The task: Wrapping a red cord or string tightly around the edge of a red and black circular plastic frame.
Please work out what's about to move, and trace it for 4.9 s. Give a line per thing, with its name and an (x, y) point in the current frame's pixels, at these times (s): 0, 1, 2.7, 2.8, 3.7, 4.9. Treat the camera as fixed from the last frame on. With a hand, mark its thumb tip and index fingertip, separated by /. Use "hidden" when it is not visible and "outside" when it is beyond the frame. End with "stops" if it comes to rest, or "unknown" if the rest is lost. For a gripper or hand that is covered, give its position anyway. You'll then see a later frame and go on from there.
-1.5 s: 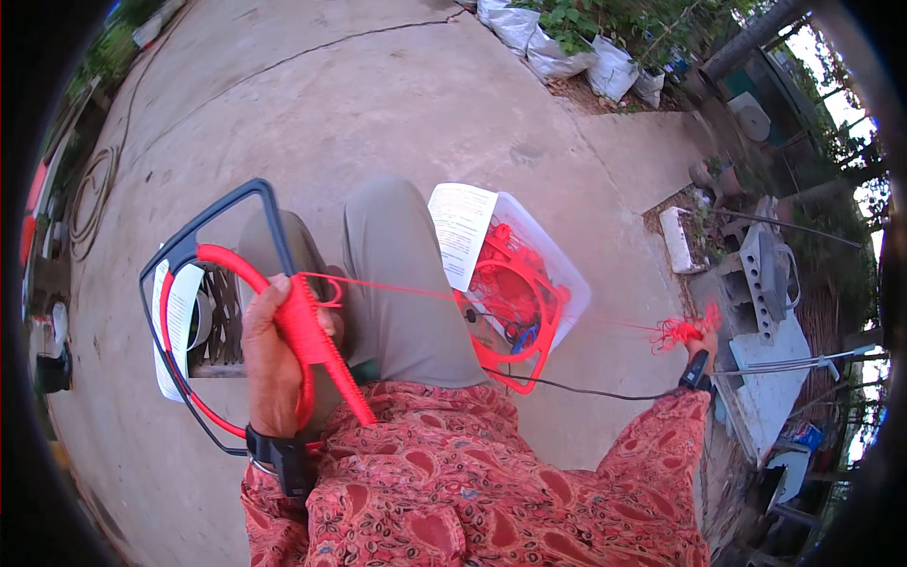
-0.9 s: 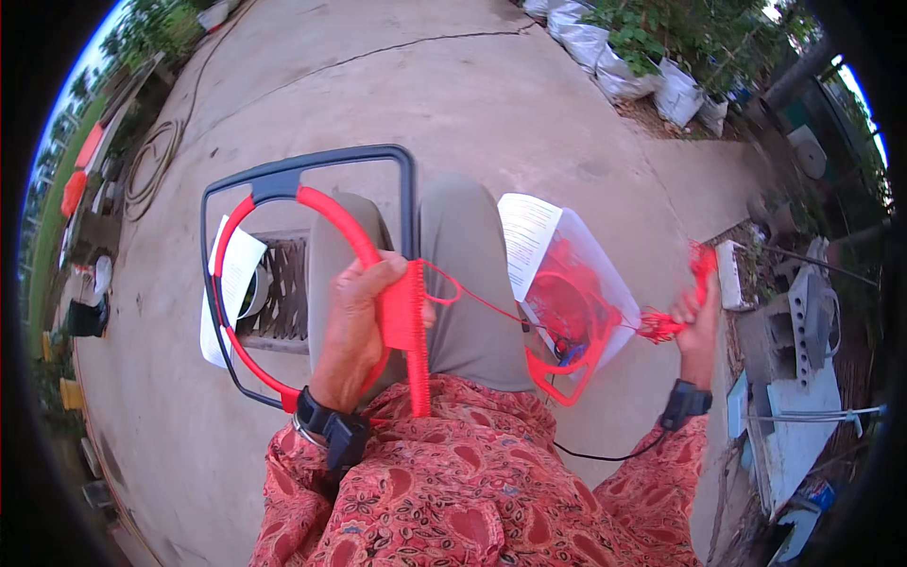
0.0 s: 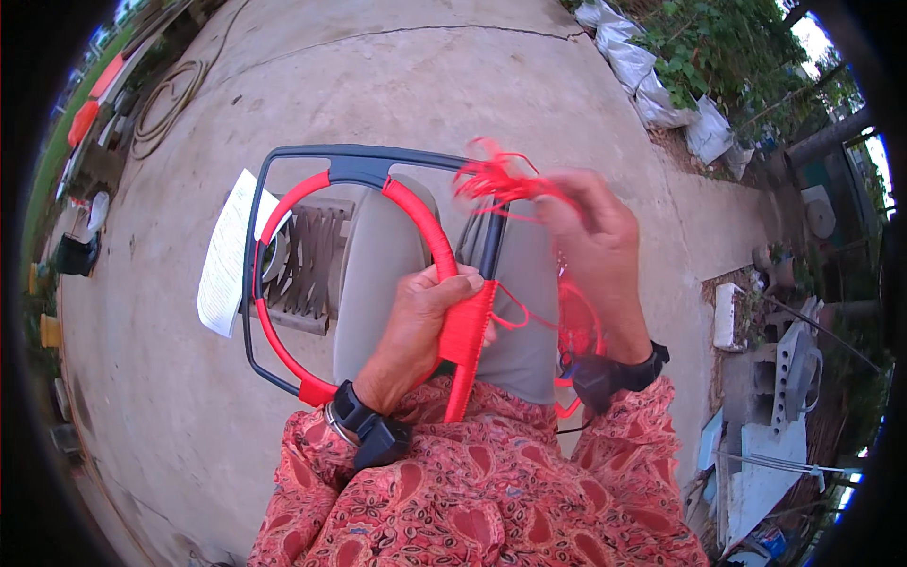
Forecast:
red and black plastic frame: (376, 278) (396, 277) (368, 285) (369, 284) (378, 285) (369, 278)
bundle of red cord: (496, 181) (540, 234) (604, 305) (584, 306) (573, 343) (587, 248)
left hand: (478, 280)/(478, 282) (498, 288)/(498, 278) (454, 273)/(453, 254) (454, 274)/(453, 255) (466, 271)/(466, 282) (474, 283)/(476, 284)
right hand: (550, 196)/(549, 182) (577, 258)/(576, 242) (623, 304)/(616, 296) (597, 302)/(586, 291) (567, 318)/(580, 338) (587, 223)/(578, 214)

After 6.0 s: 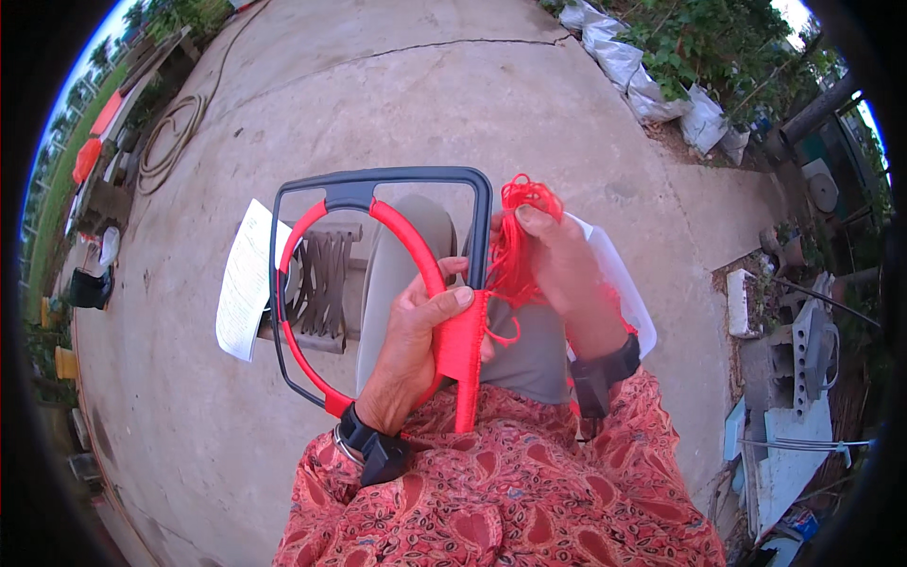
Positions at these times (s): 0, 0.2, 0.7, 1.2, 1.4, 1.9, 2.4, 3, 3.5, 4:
red and black plastic frame: (380, 293) (382, 294) (376, 299) (369, 294) (362, 301) (369, 305) (368, 302) (376, 294) (373, 297) (382, 299)
bundle of red cord: (522, 234) (494, 257) (458, 271) (453, 244) (445, 254) (474, 223) (687, 318) (577, 299) (651, 331) (517, 285)
left hand: (468, 294)/(465, 266) (468, 294)/(468, 269) (466, 294)/(468, 282) (473, 290)/(477, 278) (469, 299)/(472, 295) (470, 297)/(478, 276) (460, 284)/(460, 271) (455, 287)/(452, 274) (451, 285)/(449, 271) (464, 287)/(462, 268)
right hand: (520, 210)/(500, 197) (493, 234)/(473, 227) (525, 292)/(520, 271) (471, 262)/(482, 246) (445, 283)/(468, 265) (489, 237)/(492, 221) (691, 315)/(695, 303) (553, 305)/(539, 310) (640, 325)/(639, 320) (522, 300)/(510, 285)

